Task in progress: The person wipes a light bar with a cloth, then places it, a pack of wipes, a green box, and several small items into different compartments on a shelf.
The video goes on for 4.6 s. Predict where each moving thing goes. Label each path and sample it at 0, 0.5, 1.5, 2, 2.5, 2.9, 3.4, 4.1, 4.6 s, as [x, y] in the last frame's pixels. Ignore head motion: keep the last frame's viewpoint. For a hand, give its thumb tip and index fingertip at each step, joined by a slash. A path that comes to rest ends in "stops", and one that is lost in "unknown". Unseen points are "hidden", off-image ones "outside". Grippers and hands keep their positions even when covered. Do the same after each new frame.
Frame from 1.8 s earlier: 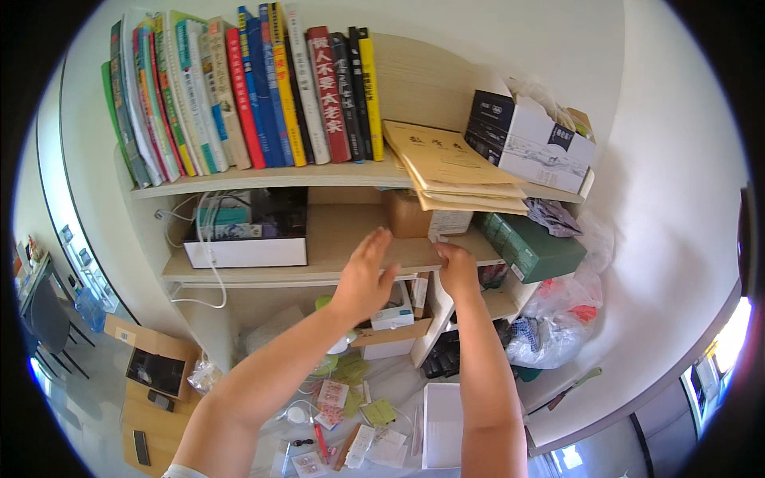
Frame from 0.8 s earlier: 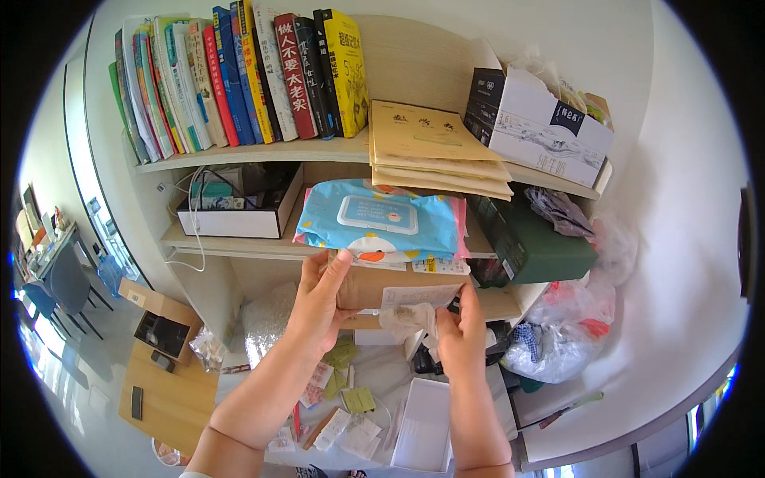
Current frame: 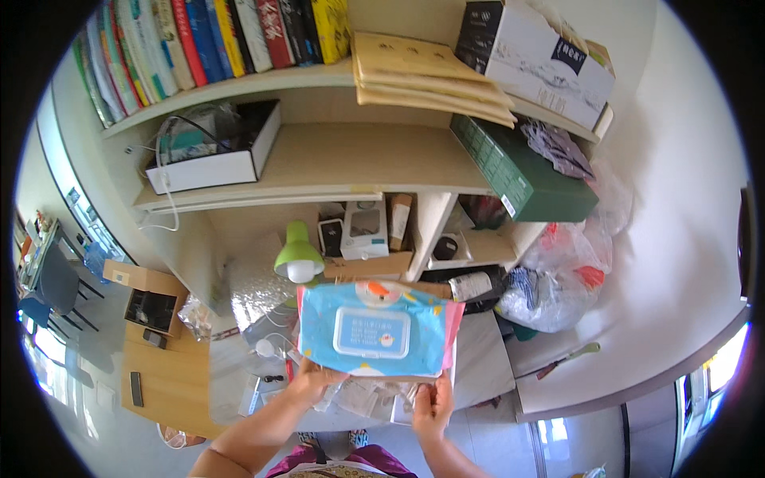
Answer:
white cleaning cloth: [397, 391] [380, 421] [358, 327] [344, 164] [352, 162] [305, 155] [402, 166] [487, 234] [597, 216]
blue pack of wet wipes: [377, 331] [362, 377] [356, 371] stops
small brown cardboard box: [380, 373] [365, 404] [345, 400] stops
large dark green box: [526, 174] [526, 174] [526, 174] [526, 174] [526, 174] [526, 174] [526, 174] [526, 174] [542, 181]
left hand: [346, 372]/[340, 335] [340, 406]/[341, 382] [333, 349]/[312, 315] [361, 230]/[347, 179] [360, 235]/[346, 183] [363, 238]/[348, 184] [354, 244]/[344, 182] [474, 219]/[444, 197] [533, 190]/[518, 197]
right hand: [423, 387]/[434, 362] [395, 419]/[403, 401] [393, 322]/[386, 309] [379, 188]/[363, 173] [382, 153]/[375, 146] [344, 159]/[327, 156] [432, 189]/[419, 178] [512, 249]/[504, 240] [611, 220]/[610, 220]

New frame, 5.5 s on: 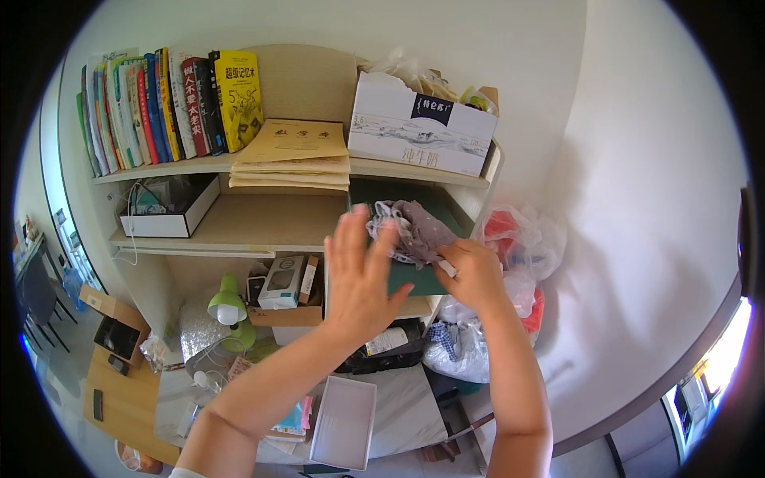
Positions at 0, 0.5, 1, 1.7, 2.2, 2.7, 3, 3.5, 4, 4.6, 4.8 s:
white cleaning cloth: [446, 268] [494, 157] [462, 195] [421, 242] [414, 296] [329, 400] [408, 357] [345, 386] [372, 376] [406, 452] [366, 375]
large dark green box: [406, 241] [406, 241] [406, 241] [395, 238] [396, 317] [386, 416] [387, 426] [350, 430] stops
grey-purple patterned fabric: [410, 231] [462, 125] [436, 84] [441, 79] stops
left hand: [405, 280]/[379, 220] [427, 132]/[452, 119] [440, 97]/[444, 87] [355, 255]/[357, 266] [342, 394]/[339, 357] [328, 469]/[333, 439] [328, 473]/[335, 445] [308, 466]/[305, 446] [330, 463]/[332, 446] [316, 457]/[318, 441] [330, 384]/[331, 356]
right hand: [439, 267]/[441, 255] [492, 159]/[492, 142] [474, 105]/[469, 103] [439, 258]/[436, 245] [436, 319]/[427, 302] [355, 413]/[340, 402] [413, 369]/[406, 359] [353, 403]/[345, 394] [381, 391]/[374, 381] [416, 466]/[410, 458] [388, 390]/[383, 379]

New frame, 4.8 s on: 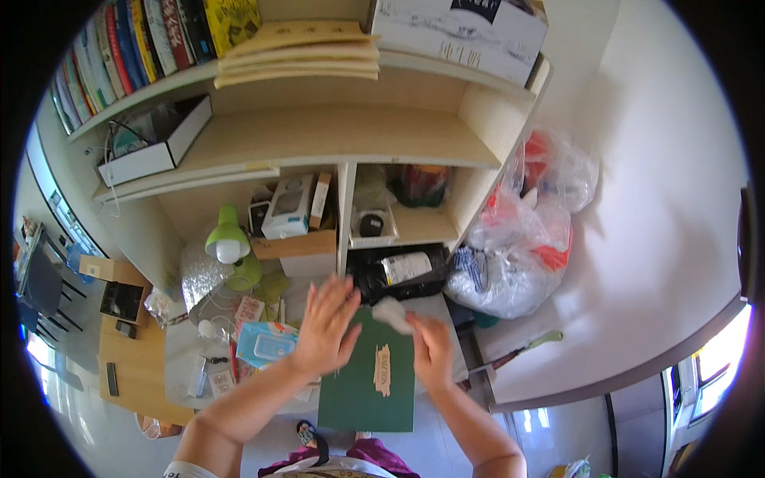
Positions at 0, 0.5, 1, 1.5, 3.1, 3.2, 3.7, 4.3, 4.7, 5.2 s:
white cleaning cloth: [391, 314] [410, 138] [376, 113] [453, 177] [489, 431] [495, 419] [521, 200] [431, 281] [414, 229] [405, 226]
large dark green box: [369, 370] [369, 370] [369, 370] [369, 370] [433, 302] [438, 287] [448, 139] stops
clear plastic tray with bagged items: [373, 220] [373, 220] [373, 220] [373, 220] [373, 220] [373, 220] [373, 220] [373, 220] [366, 229] [375, 241]
round black item with white label: [371, 225] [371, 225] [371, 225] [371, 225] [371, 225] [371, 225] [371, 225] [371, 225] [368, 238] [384, 264]
left hand: [350, 327]/[352, 294] [364, 162]/[351, 134] [371, 167]/[351, 147] [364, 169]/[363, 151] [367, 408]/[342, 349] [374, 395]/[347, 332] [414, 132]/[406, 150] [374, 247]/[358, 244] [360, 250]/[360, 258] [372, 268]/[362, 250]
right hand: [416, 331]/[411, 318] [423, 150]/[411, 145] [381, 102]/[382, 96] [483, 165]/[468, 162] [488, 401]/[482, 385] [503, 383]/[494, 369] [530, 172]/[513, 175] [452, 260]/[439, 256] [420, 247]/[418, 235] [409, 241]/[405, 224]

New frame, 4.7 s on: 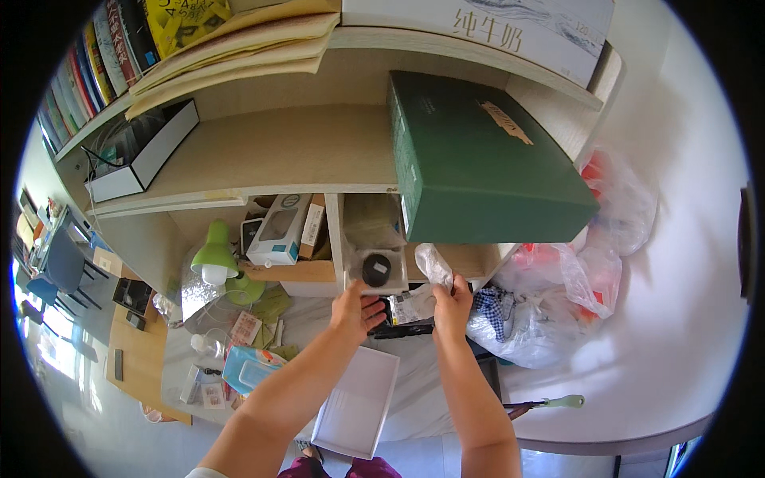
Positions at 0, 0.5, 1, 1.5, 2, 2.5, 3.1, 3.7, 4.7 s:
white cleaning cloth: [433, 264] [422, 259] [417, 334] [390, 409] [387, 324] [364, 260] [378, 293] [457, 241] [368, 342]
clear plastic tray with bagged items: [375, 257] [383, 276] [372, 332] [360, 402] [353, 404] stops
round black item with white label: [375, 270] [388, 309] [373, 373] [358, 430] stops
left hand: [365, 283]/[367, 290] [374, 310]/[368, 284] [360, 383]/[349, 333] [350, 435]/[346, 408] [338, 374]/[343, 351] [362, 307]/[366, 277] [352, 313]/[362, 295] [375, 312]/[381, 278] [327, 356]/[327, 345]
right hand: [438, 287]/[438, 272] [424, 279]/[423, 256] [415, 344]/[412, 322] [389, 416]/[386, 402] [413, 342]/[409, 331] [386, 266]/[374, 256] [394, 302]/[380, 296] [465, 246]/[461, 241] [390, 332]/[382, 331]

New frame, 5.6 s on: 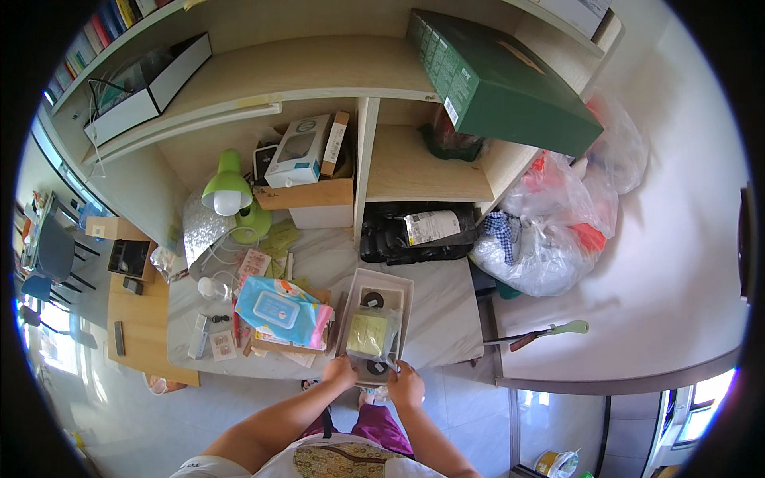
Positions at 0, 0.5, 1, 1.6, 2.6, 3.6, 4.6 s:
white cleaning cloth: [393, 369] [404, 368] [416, 366] [432, 297] [403, 246] [411, 235] [401, 211]
clear plastic tray with bagged items: [372, 333] [374, 332] [388, 325] [414, 225] [400, 171] [399, 160] [398, 158]
round black item with white label: [377, 364] [377, 364] [392, 364] [423, 264] [407, 202] [404, 180] [407, 177]
left hand: [354, 369]/[345, 362] [349, 364]/[343, 354] [362, 367]/[350, 358] [390, 269]/[373, 262] [379, 223]/[368, 208] [378, 203]/[373, 195] [396, 256]/[394, 237]
right hand: [392, 370]/[398, 361] [394, 367]/[401, 360] [413, 368]/[418, 357] [446, 267]/[448, 256] [428, 218]/[434, 215] [429, 204]/[435, 201] [399, 184]/[424, 180]

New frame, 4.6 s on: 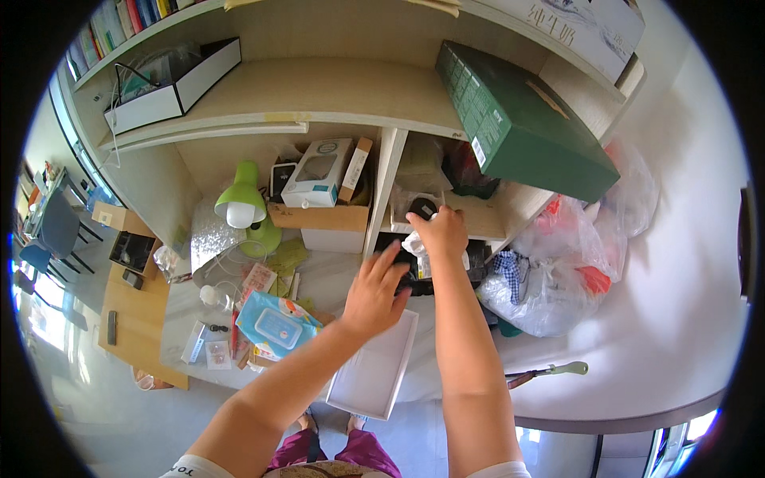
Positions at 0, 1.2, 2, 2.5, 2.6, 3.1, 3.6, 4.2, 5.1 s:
white cleaning cloth: [414, 244] [405, 305] [411, 343] [414, 288] [420, 261] [423, 263] [405, 394] [394, 406] [333, 393]
round black item with white label: [422, 210] [381, 325] [370, 314] [417, 240] [430, 214] [416, 214] stops
shallow white box lid: [374, 362] [374, 362] [374, 362] [374, 362] [374, 362] [374, 362] [374, 362] [371, 351] [382, 349]
left hand: [406, 289]/[406, 271] [357, 324]/[385, 316] [341, 292]/[387, 320] [378, 242]/[400, 259] [398, 234]/[399, 228] [417, 226]/[405, 214] [343, 378]/[340, 373] [340, 402]/[332, 395] [264, 342]/[266, 345]
right hand: [414, 217]/[439, 215] [406, 309]/[407, 301] [391, 322]/[400, 298] [411, 256]/[434, 231] [421, 227]/[448, 208] [414, 225]/[434, 212] [417, 364]/[421, 372] [399, 383]/[406, 383] [332, 357]/[331, 359]

